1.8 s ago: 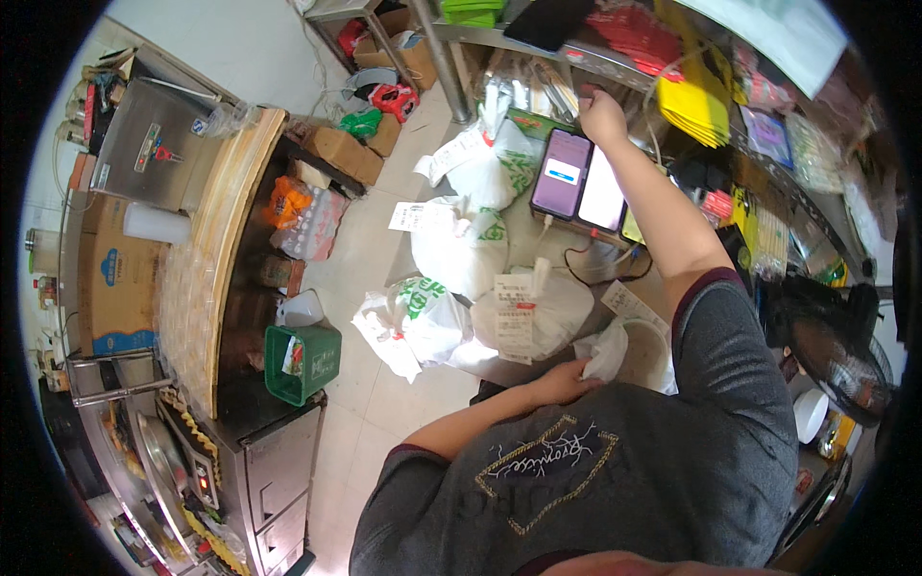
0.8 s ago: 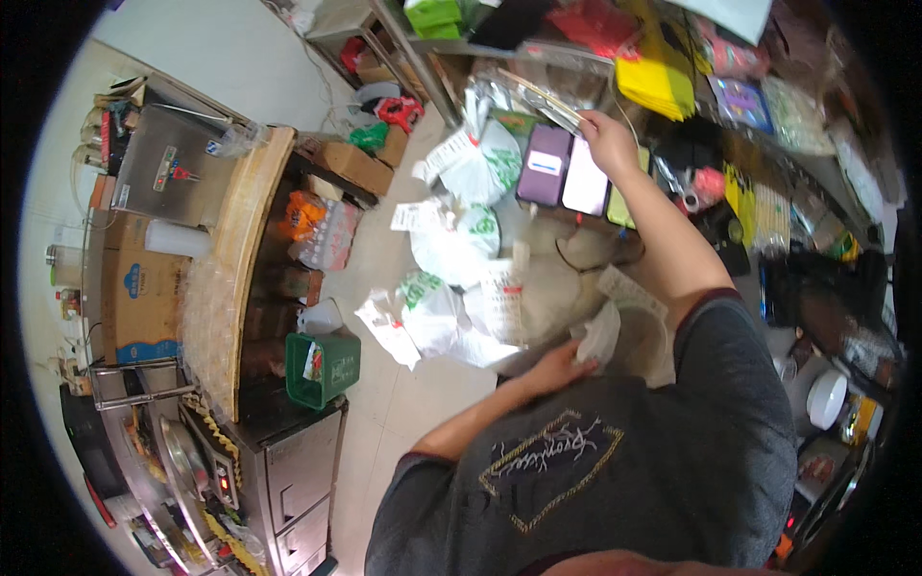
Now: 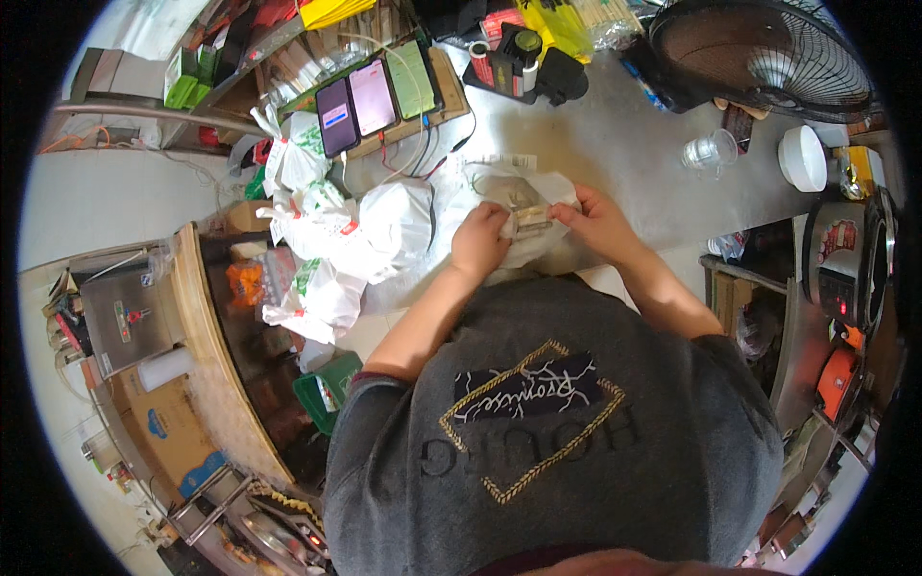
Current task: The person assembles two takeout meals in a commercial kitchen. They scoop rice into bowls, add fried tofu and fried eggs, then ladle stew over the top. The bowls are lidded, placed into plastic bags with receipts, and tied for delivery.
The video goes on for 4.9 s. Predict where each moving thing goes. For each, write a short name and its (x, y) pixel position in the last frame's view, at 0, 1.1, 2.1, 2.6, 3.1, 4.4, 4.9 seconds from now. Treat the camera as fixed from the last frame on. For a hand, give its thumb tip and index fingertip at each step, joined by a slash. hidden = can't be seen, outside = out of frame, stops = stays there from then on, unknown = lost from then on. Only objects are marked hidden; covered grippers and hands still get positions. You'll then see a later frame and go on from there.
white takeout bag with green print: (516, 213) (486, 255) (502, 251) stops
white paper receipt: (501, 164) (501, 164) (501, 164) (492, 166) (489, 154) (441, 233) (451, 206)
red sealing sticker: hidden hidden hidden hidden hidden (505, 105) (493, 192)
left hand: (504, 238)/(507, 219) (480, 248)/(489, 229) (469, 265)/(481, 246) (455, 257)/(450, 251) (466, 217)/(481, 206) (405, 218)/(426, 203) (461, 212)/(465, 197)
right hand: (555, 213)/(550, 203) (491, 222)/(488, 225) (523, 204)/(504, 206) (521, 177)/(512, 168) (514, 169)/(508, 163) (499, 107)/(509, 104) (471, 206)/(477, 190)

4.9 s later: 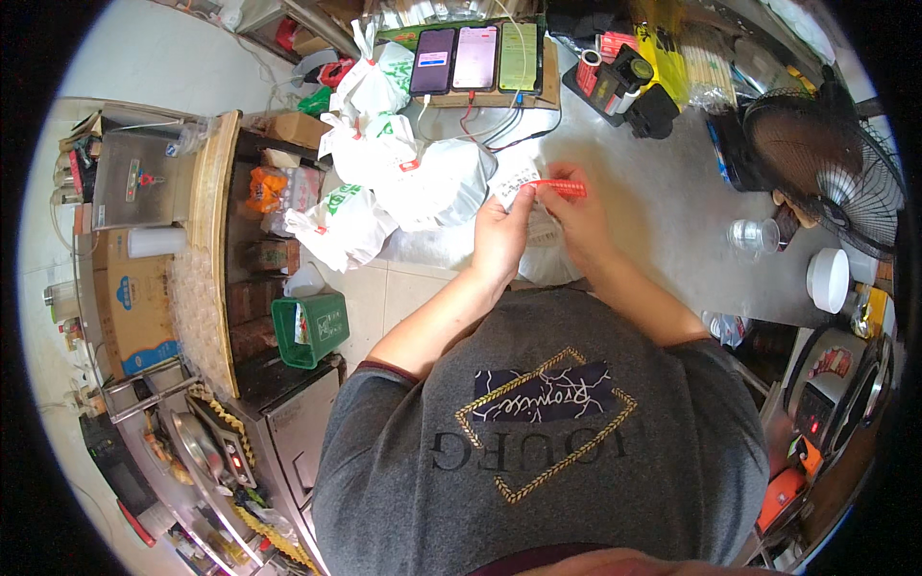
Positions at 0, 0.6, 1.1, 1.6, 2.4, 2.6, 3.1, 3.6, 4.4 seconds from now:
white takeout bag with green print: (547, 245) (566, 238) (548, 234) (545, 229) (506, 236) (485, 239) (472, 229) (457, 214) (331, 127)
white takeout bag with receipt: (444, 181) (444, 181) (444, 181) (444, 181) (444, 183) (423, 198) (386, 185) (417, 187) (287, 157)
white paper receipt: (516, 184) (536, 273) (550, 256) (544, 252) (532, 257) (523, 253) (499, 243) (473, 232) (339, 120)
red sealing sticker: (562, 187) (546, 264) (544, 216) (551, 223) hidden hidden hidden hidden hidden
left hand: (525, 193)/(532, 182) (562, 223)/(559, 209) (539, 224)/(534, 219) (545, 222)/(541, 219) (439, 148)/(429, 145) (471, 176)/(467, 169) (429, 199)/(430, 177) (329, 132)/(327, 111) (261, 203)/(268, 197)
right hand: (539, 191)/(548, 179) (550, 270)/(558, 262) (559, 228)/(560, 215) (552, 227)/(553, 217) (566, 226)/(564, 204) (513, 203)/(523, 171) (497, 182)/(500, 153) (514, 182)/(510, 170) (326, 45)/(341, 28)

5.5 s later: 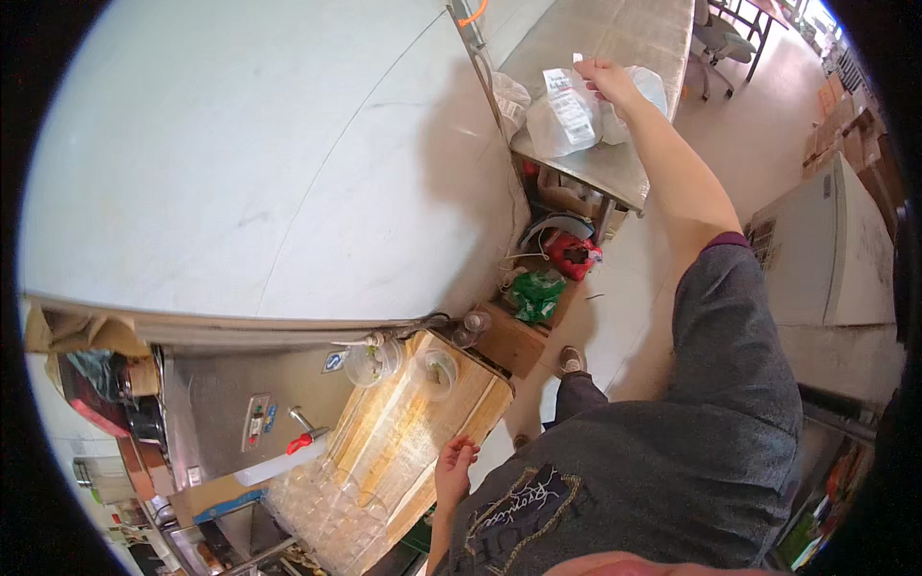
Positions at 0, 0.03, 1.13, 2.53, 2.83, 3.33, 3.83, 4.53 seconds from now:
white takeout bag with green print: outside outside outside outside outside outside outside (804, 287)
white takeout bag with green print: (674, 573) (674, 573) (674, 573) (674, 573) (677, 567) outside outside (740, 260)
white takeout bag with green print: (716, 530) (716, 530) (716, 530) (716, 530) (720, 526) (716, 560) (654, 533) (717, 178)
left hand: (467, 446)/(465, 436) (467, 442)/(466, 432) (576, 518)/(586, 510) (729, 527)/(752, 494) (738, 516)/(749, 493) (718, 549)/(707, 554) (660, 520)/(645, 528) (700, 108)/(704, 131)
right hand: (577, 70)/(580, 77) (574, 66)/(577, 72) outside/(630, 572) outside outside outside outside (847, 259)/(843, 260)

